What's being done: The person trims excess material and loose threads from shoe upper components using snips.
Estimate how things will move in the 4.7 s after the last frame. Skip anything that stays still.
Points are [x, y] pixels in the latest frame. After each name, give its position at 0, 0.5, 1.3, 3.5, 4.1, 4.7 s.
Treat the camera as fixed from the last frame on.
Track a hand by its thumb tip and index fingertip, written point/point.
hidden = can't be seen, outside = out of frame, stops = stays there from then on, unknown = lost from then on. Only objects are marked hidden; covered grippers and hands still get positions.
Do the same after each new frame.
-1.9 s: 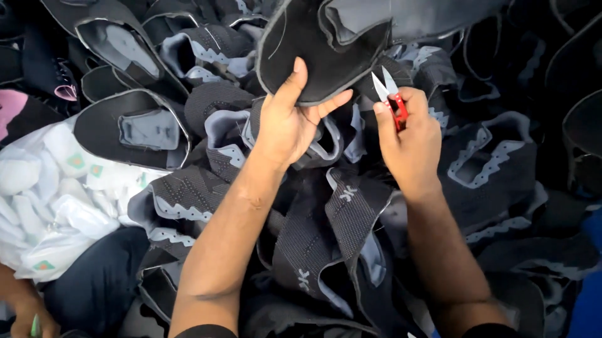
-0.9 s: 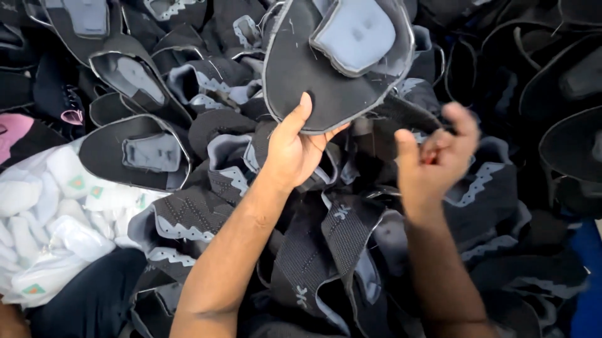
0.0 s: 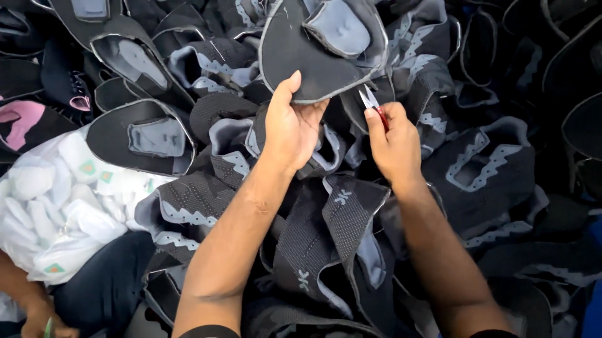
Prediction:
black and grey knit shoe upper: [323, 45] [322, 43] [348, 44] [374, 19] [463, 2] [351, 49]
red thread snips: [375, 107] [372, 91] [361, 90] [428, 88] [504, 93] [393, 142]
left hand: [293, 76]/[308, 71] [298, 76]/[314, 73] [298, 79]/[316, 79] [391, 74]/[399, 57] [390, 122]/[384, 66] [301, 85]/[338, 76]
right hand: [371, 111]/[379, 114] [370, 91]/[380, 100] [359, 93]/[363, 98] [455, 49]/[426, 47] [473, 86]/[463, 81] [370, 129]/[362, 109]

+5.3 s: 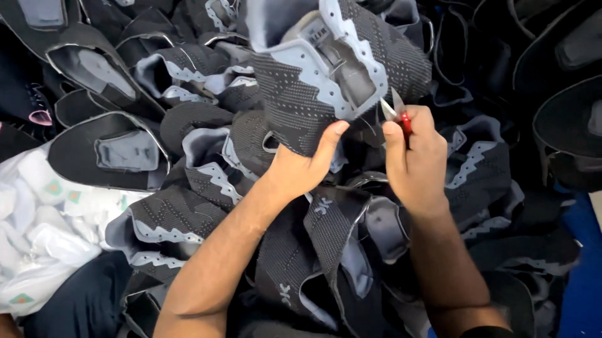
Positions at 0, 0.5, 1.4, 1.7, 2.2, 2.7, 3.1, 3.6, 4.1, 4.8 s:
black and grey knit shoe upper: [337, 70] [348, 69] [361, 77] [363, 75] [339, 90] [337, 94] [349, 104] [334, 98] [339, 101] [347, 103]
red thread snips: [401, 116] [413, 114] [408, 152] [406, 152] [548, 132] [411, 155] [416, 140] [405, 131] [397, 134] [425, 160]
left hand: [338, 126]/[341, 115] [337, 123]/[336, 106] [355, 145]/[359, 120] [348, 162]/[356, 132] [280, 101]/[314, 89] [303, 109]/[319, 88] [320, 113]/[331, 87] [294, 99]/[315, 82] [297, 101]/[321, 88] [307, 106]/[327, 89]
right hand: [389, 121]/[398, 119] [404, 124]/[400, 131] [368, 143]/[391, 117] [372, 141]/[384, 141] [552, 123]/[527, 107] [392, 142]/[395, 135] [381, 133]/[387, 135] [397, 139]/[398, 143] [380, 140]/[397, 138] [392, 145]/[402, 138]

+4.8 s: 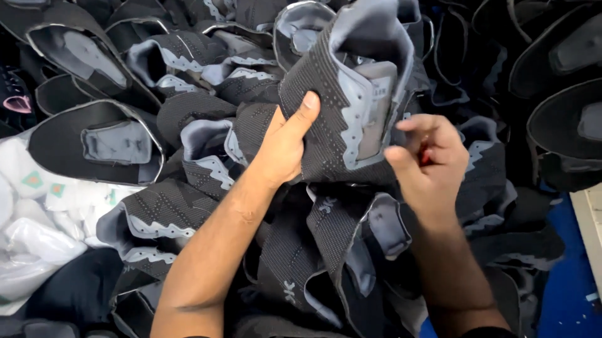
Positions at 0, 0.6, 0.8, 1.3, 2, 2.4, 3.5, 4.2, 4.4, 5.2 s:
black and grey knit shoe upper: [348, 96] [363, 107] [366, 111] [375, 97] [365, 99] [377, 104] [366, 99] [364, 99] [371, 100] [363, 96]
red thread snips: [425, 155] [432, 141] [432, 141] [435, 139] [413, 133] [415, 130] [404, 142] [412, 127] [416, 130] [457, 123]
left hand: [308, 97]/[329, 81] [329, 111]/[348, 99] [338, 137]/[355, 115] [364, 130]/[369, 110] [335, 108]/[354, 100] [345, 118]/[363, 112] [331, 104]/[353, 94] [334, 110]/[354, 96] [343, 119]/[360, 106] [322, 102]/[347, 90]
right hand: [393, 138]/[403, 132] [393, 146]/[401, 143] [395, 142]/[403, 139] [404, 136]/[405, 135] [399, 137]/[415, 138] [401, 134]/[409, 141] [397, 144]/[404, 148] [404, 132]/[407, 140] [402, 131]/[412, 142] [441, 129]/[439, 116]

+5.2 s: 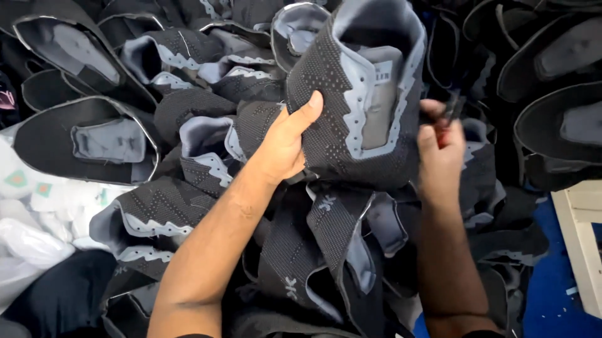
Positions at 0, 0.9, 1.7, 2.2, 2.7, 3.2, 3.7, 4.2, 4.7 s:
black and grey knit shoe upper: [357, 94] [445, 78] [372, 85] [381, 94] [386, 98] [383, 98] [388, 103] [390, 106] [384, 102]
red thread snips: [446, 122] [482, 175] [420, 132] [433, 150] [404, 136] [421, 131] [415, 127] [419, 131] [408, 133]
left hand: [317, 99]/[341, 87] [336, 111]/[330, 53] [344, 141]/[345, 82] [345, 102]/[354, 94] [355, 106]/[364, 94] [353, 106]/[361, 95] [364, 121]/[373, 116] [368, 131]/[367, 131] [357, 123]/[365, 108]
right hand: [431, 128]/[428, 115] [428, 152]/[440, 131] [391, 140]/[395, 130] [431, 152]/[414, 141] [390, 143]/[410, 143] [408, 133]/[421, 137] [397, 132]/[420, 138] [413, 134]/[411, 151] [396, 138]/[410, 144]

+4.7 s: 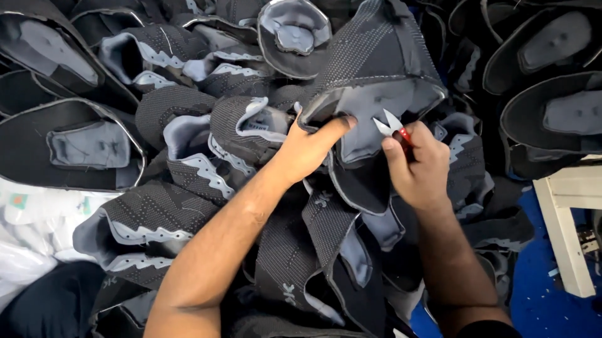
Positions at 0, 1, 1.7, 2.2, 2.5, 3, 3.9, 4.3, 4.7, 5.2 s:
black and grey knit shoe upper: [374, 101] [375, 105] [377, 105] [371, 98] [354, 88] [350, 87] [344, 81] [356, 80] [350, 83] [356, 81]
red thread snips: [397, 132] [397, 127] [381, 157] [369, 179] [477, 173] [403, 141] [385, 142] [371, 142] [475, 149] [438, 126]
left hand: [348, 122]/[355, 108] [347, 122]/[352, 110] [350, 127]/[351, 129] [341, 111]/[353, 96] [346, 123]/[342, 86] [346, 112]/[341, 90] [337, 104]/[337, 88] [338, 105]/[341, 106] [336, 105]/[334, 86] [327, 101]/[331, 86]
right hand: [386, 137]/[400, 142] [387, 131]/[397, 133] [411, 138]/[399, 151] [354, 175]/[371, 163] [460, 179]/[441, 192] [390, 146]/[408, 139] [372, 149]/[389, 141] [363, 149]/[378, 152] [441, 140]/[439, 123] [422, 128]/[425, 120]

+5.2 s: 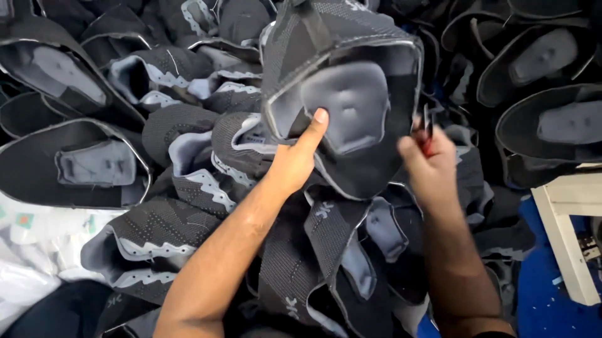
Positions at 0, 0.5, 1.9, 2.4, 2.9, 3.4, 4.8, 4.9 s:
black and grey knit shoe upper: [346, 94] [361, 93] [295, 57] [312, 65] [332, 63] [353, 69] [350, 36] [343, 30]
red thread snips: [426, 133] [424, 143] [380, 129] [424, 116] [445, 126] [571, 84] [409, 79] [407, 79]
left hand: [320, 113]/[324, 99] [355, 159]/[349, 98] [328, 127]/[310, 83] [333, 132]/[320, 89] [334, 141]/[331, 100] [342, 154]/[338, 109] [341, 107]/[342, 58] [334, 102]/[334, 54]
right hand: [410, 136]/[413, 128] [405, 131]/[400, 139] [381, 129]/[379, 128] [427, 123]/[405, 111] [433, 111]/[424, 123] [593, 58]/[531, 57] [379, 74]/[375, 56] [382, 71]/[378, 49]

